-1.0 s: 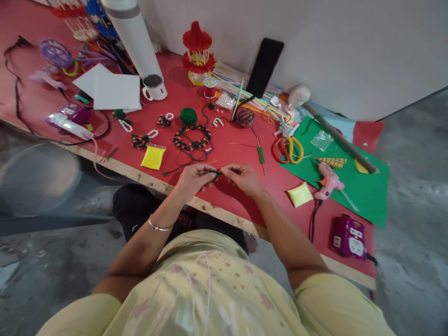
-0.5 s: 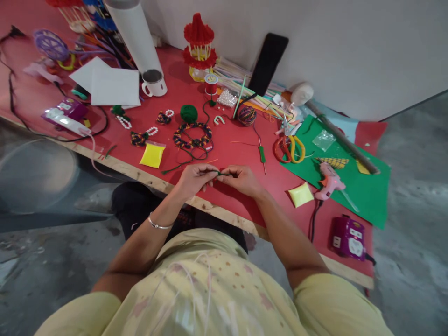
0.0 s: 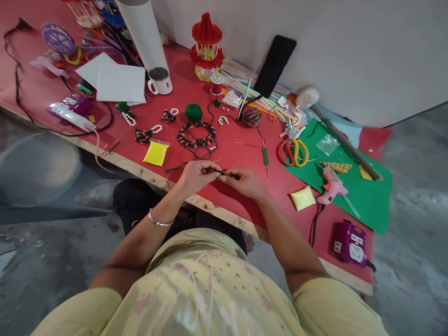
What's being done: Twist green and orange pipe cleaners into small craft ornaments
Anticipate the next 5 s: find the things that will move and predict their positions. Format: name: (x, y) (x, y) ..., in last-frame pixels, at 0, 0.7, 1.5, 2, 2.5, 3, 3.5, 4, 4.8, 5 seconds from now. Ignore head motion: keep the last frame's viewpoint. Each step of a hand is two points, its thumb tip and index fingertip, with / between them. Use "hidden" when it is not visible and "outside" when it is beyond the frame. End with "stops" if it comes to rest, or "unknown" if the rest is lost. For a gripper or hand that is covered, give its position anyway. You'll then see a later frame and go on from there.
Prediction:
small green yarn ornament: (223, 174) (221, 165) (223, 160) (224, 164) (229, 160) (228, 164) (231, 165) (231, 163) (233, 164) (235, 163)
left hand: (219, 173)/(220, 171) (221, 159)/(220, 164) (222, 157)/(218, 158) (227, 160)/(220, 162) (227, 160)/(224, 162) (227, 164)/(222, 163) (234, 161)/(228, 168) (230, 167)/(227, 169) (233, 164)/(225, 174) (234, 166)/(226, 172)
right hand: (222, 177)/(221, 181) (222, 170)/(223, 178) (223, 166)/(225, 175) unknown

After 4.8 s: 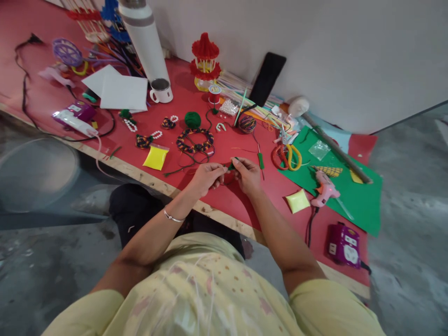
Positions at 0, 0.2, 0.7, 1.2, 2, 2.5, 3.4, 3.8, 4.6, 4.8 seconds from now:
small green yarn ornament: (230, 167) (232, 166) (230, 168) (233, 165) (231, 166) (233, 166) (229, 162) (238, 159) (233, 157) (233, 155)
left hand: (230, 168)/(223, 177) (231, 169)/(224, 175) (228, 171)/(224, 177) (226, 171)/(225, 176) (231, 166)/(227, 174) (227, 168)/(225, 173) (227, 164)/(223, 170) (229, 165)/(227, 160) (232, 157)/(231, 158) (232, 153)/(227, 154)

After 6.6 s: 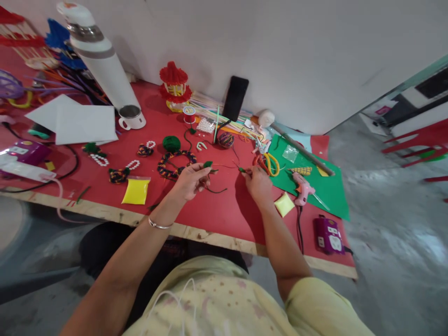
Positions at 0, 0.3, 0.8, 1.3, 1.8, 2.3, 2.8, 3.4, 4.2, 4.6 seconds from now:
small green yarn ornament: (208, 165) (211, 168) (216, 175) (216, 175) (217, 176) (217, 179) (219, 171) stops
orange yarn strand with needle: (243, 138) (243, 138) (243, 138) (242, 136) (240, 144) (242, 164) (228, 183) (227, 180) (225, 181) (227, 177)
left hand: (212, 169)/(209, 170) (214, 170)/(208, 175) (220, 177)/(215, 183) (220, 175)/(215, 182) (220, 177)/(215, 184) (218, 175)/(215, 183) (227, 185)/(223, 181) (217, 184)/(213, 184) (221, 195)/(217, 198) (225, 182)/(222, 182)
right hand: (245, 173)/(246, 171) (247, 172)/(248, 175) (263, 166)/(269, 156) (244, 143)/(242, 138) (243, 143)/(242, 142) (245, 169)/(241, 162) (229, 178)/(226, 176) (234, 174)/(232, 174) (235, 172)/(235, 170) (232, 175)/(230, 175)

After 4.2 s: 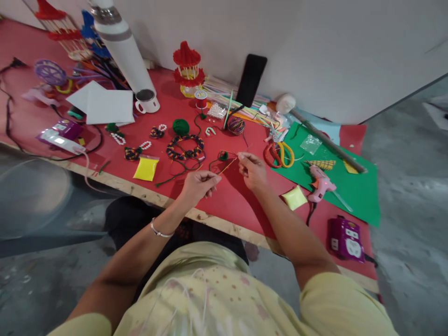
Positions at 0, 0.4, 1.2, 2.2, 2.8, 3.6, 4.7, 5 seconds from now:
left hand: (221, 178)/(219, 181) (226, 164)/(224, 165) (228, 179)/(225, 180) (229, 174)/(226, 172) (229, 172)/(227, 172) (225, 170)/(223, 171) (227, 175)/(228, 174) (227, 174)/(228, 174)
right hand: (239, 156)/(240, 155) (235, 159)/(234, 160) (237, 158)/(234, 160) (240, 162)/(239, 167) (232, 168)/(230, 172) (243, 161)/(243, 172) (230, 173)/(230, 174) (231, 174)/(230, 176)

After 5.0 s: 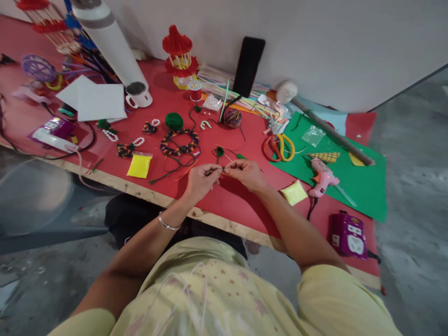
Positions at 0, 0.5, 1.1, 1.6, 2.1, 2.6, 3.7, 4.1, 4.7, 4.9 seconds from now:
orange yarn strand with needle: (224, 168) (223, 167) (228, 161) (233, 155) (230, 155) (232, 156) stops
left hand: (221, 170)/(223, 170) (217, 162)/(214, 164) (217, 163)/(214, 165) (221, 164)/(218, 166) (220, 170)/(219, 170) (219, 171)/(220, 171) (218, 167)/(219, 172) (218, 169)/(220, 174) (218, 170)/(220, 177) (215, 167)/(217, 171)
right hand: (225, 169)/(225, 172) (225, 174)/(225, 177) (233, 163)/(238, 147) (218, 174)/(216, 174) (228, 166)/(224, 159) (222, 169)/(220, 170) (221, 172)/(220, 162) stops

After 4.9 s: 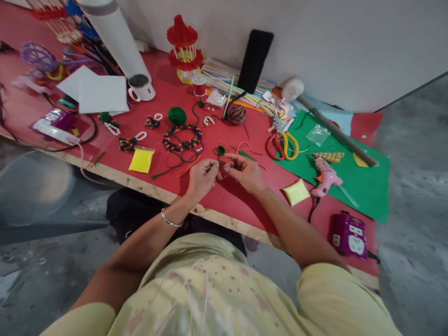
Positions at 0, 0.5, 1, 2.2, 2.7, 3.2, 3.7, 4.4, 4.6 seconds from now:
orange yarn strand with needle: (237, 149) (236, 151) (236, 154) (228, 148) (226, 157) (225, 159) (225, 158) (230, 155) (226, 154)
left hand: (218, 163)/(220, 168) (221, 166)/(222, 168) (220, 165)/(221, 168) (218, 159)/(218, 163) (223, 163)/(222, 168) (226, 163)/(221, 171) (224, 163)/(219, 172) (218, 156)/(216, 160) (218, 154)/(216, 159)
right hand: (226, 168)/(224, 156) (223, 169)/(222, 158) (224, 168)/(223, 170) (235, 152)/(232, 155) (222, 162)/(221, 163) (225, 165)/(222, 161) (226, 169)/(221, 164) (235, 156)/(234, 150) (223, 162)/(222, 162)

